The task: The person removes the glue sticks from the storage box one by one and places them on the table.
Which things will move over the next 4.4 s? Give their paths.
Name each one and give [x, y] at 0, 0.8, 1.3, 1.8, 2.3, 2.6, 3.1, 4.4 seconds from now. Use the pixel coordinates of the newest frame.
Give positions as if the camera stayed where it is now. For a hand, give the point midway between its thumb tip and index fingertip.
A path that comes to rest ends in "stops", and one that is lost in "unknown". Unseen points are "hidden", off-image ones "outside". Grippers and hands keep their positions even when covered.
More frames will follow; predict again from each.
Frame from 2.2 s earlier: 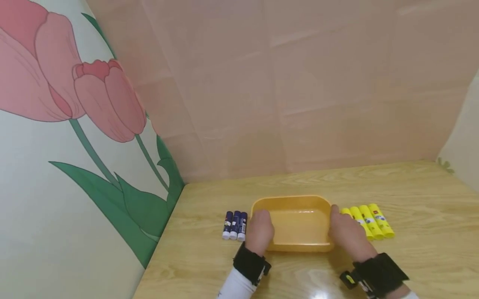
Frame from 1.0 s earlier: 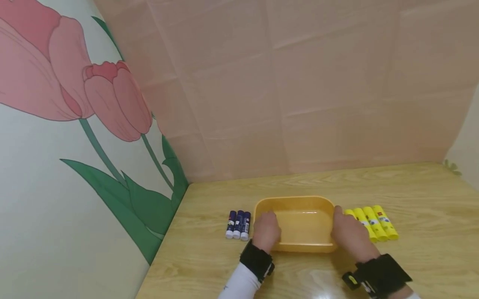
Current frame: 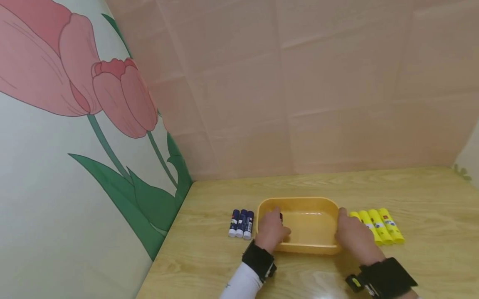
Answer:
dark blue glue stick with white base: [281, 223] [282, 220] [272, 217] [263, 214] [252, 212] [242, 212] [224, 215] hidden
left hand: [297, 222] [298, 215] [289, 211] [279, 206] [267, 203] [257, 203] [238, 207] unknown

